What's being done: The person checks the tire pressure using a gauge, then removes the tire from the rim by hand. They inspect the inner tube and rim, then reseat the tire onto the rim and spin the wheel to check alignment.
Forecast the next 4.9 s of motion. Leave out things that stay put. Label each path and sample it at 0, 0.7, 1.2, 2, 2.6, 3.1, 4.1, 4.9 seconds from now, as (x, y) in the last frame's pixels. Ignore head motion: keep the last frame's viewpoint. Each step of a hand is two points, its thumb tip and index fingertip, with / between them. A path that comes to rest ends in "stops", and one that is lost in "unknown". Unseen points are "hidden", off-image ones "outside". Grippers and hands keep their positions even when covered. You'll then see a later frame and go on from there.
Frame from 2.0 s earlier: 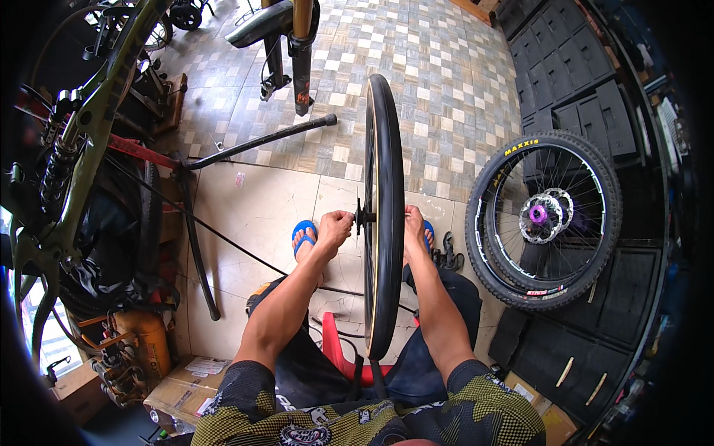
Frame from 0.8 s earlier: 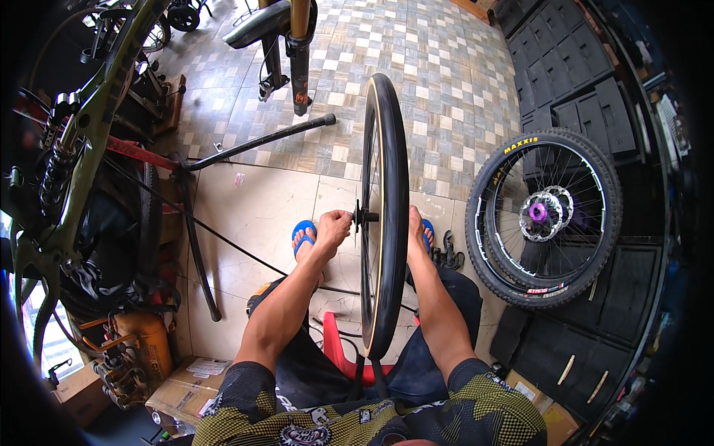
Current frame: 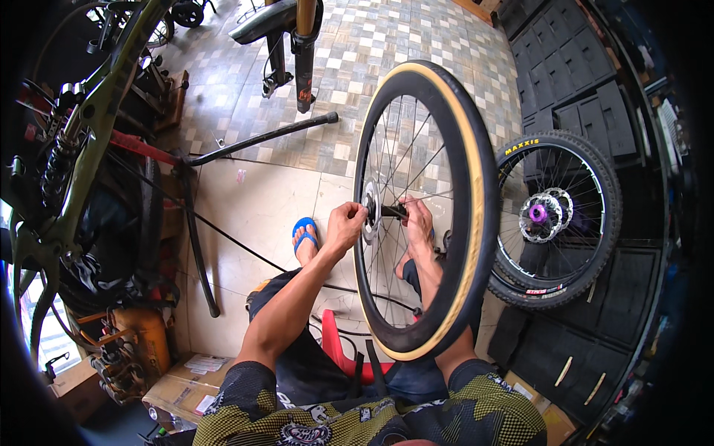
black bicycle wheel with tan-wall tire: (393, 211) (384, 223) (379, 219) (376, 210) (385, 215) (435, 241) hidden (436, 215)
left hand: (363, 208)/(363, 214) (359, 211)/(357, 218) (351, 208)/(349, 214) (345, 206)/(345, 213) (359, 208)/(358, 216) (398, 241)/(392, 239) unknown
right hand: (408, 196)/(399, 202) (391, 211)/(386, 213) (388, 214)/(385, 205) (382, 208)/(379, 205) (404, 202)/(386, 210) (474, 261)/(454, 256) unknown

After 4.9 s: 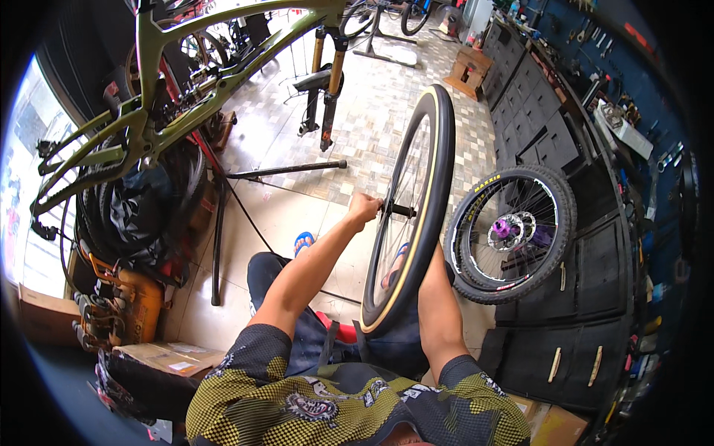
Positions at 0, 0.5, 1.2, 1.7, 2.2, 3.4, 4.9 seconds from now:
black bicycle wheel with tan-wall tire: (405, 211) (383, 211) (375, 213) (371, 212) (374, 211) stops
left hand: (381, 200)/(377, 211) (364, 203)/(363, 211) (356, 207)/(357, 215) (354, 207)/(355, 214) stops
right hand: (418, 196)/(421, 198) (395, 202)/(401, 196) (386, 203)/(391, 197) (384, 202)/(388, 197) stops

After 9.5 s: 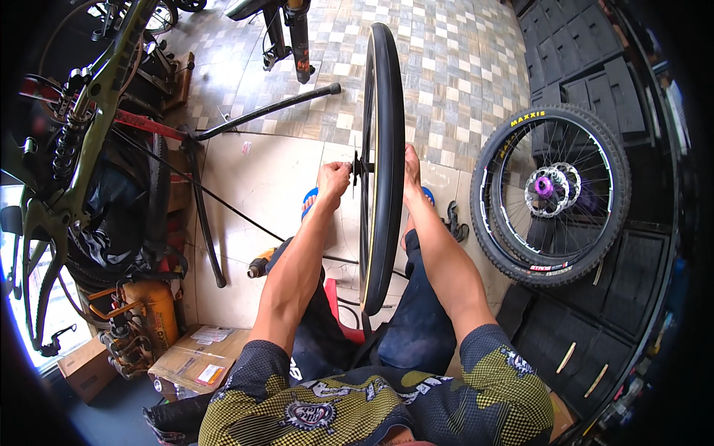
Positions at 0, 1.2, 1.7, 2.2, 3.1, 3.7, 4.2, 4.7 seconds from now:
black bicycle wheel with tan-wall tire: (382, 167) (378, 180) (364, 134) (360, 163) (368, 315) (363, 255) (347, 341) (352, 264)
left hand: (348, 162)/(350, 171) (351, 173)/(350, 183) (336, 153)/(340, 132) (329, 200)/(310, 152) (237, 274)/(163, 230) (289, 245)/(276, 216) (190, 273)/(122, 224) (325, 252)/(315, 210)
right hand: (388, 153)/(390, 143) (384, 166)/(389, 159) (394, 186)/(390, 181) (378, 244)/(397, 209) (523, 249)/(592, 219) (379, 244)/(397, 202) (534, 295)/(599, 238) (390, 243)/(422, 190)

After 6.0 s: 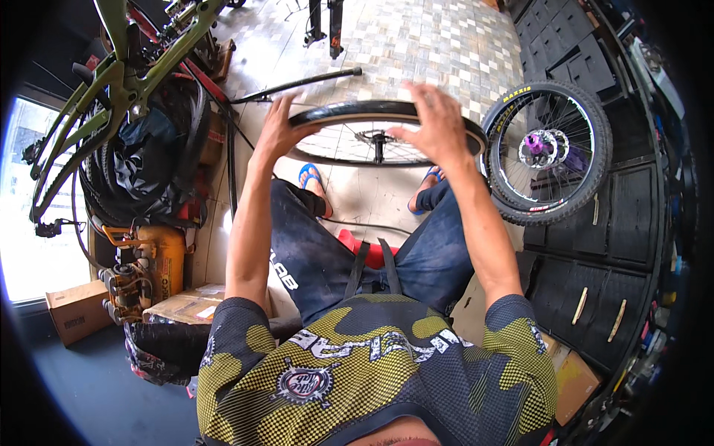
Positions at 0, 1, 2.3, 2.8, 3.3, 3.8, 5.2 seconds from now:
black bicycle wheel with tan-wall tire: (379, 140) (377, 141) (383, 143) (375, 110) (374, 135) (396, 131) (376, 114)
left hand: (320, 128)/(305, 95) (341, 138)/(330, 95) (340, 133)/(331, 89) (288, 67)/(271, 39) (358, 122)/(344, 86) (308, 122)/(303, 102) (291, 76)/(285, 48)
right hand: (393, 128)/(413, 83) (423, 132)/(447, 96) (390, 130)/(407, 87) (465, 72)/(483, 40) (420, 127)/(442, 84) (414, 104)/(419, 75) (435, 71)/(451, 34)

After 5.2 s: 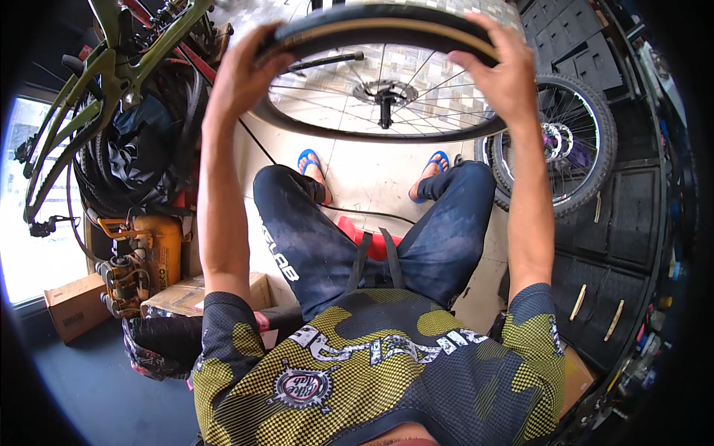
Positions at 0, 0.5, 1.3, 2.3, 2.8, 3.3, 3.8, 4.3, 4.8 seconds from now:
black bicycle wheel with tan-wall tire: (385, 100) (378, 122) (388, 91) (404, 106) (373, 114) (394, 127) (374, 107) (387, 125) (386, 96)
left hand: (293, 58)/(287, 28) (371, 105)/(366, 58) (310, 39)/(286, 3) (302, 83)/(300, 58) (344, 100)/(338, 59) (324, 116)/(324, 81) (333, 64)/(331, 27) (370, 107)/(375, 60) (295, 54)/(278, 29)
right hand: (449, 59)/(468, 22) (425, 110)/(453, 67) (480, 63)/(510, 30) (436, 73)/(449, 41) (436, 115)/(460, 81) (395, 112)/(409, 76) (454, 81)/(477, 55) (400, 112)/(418, 65) (470, 56)/(496, 22)

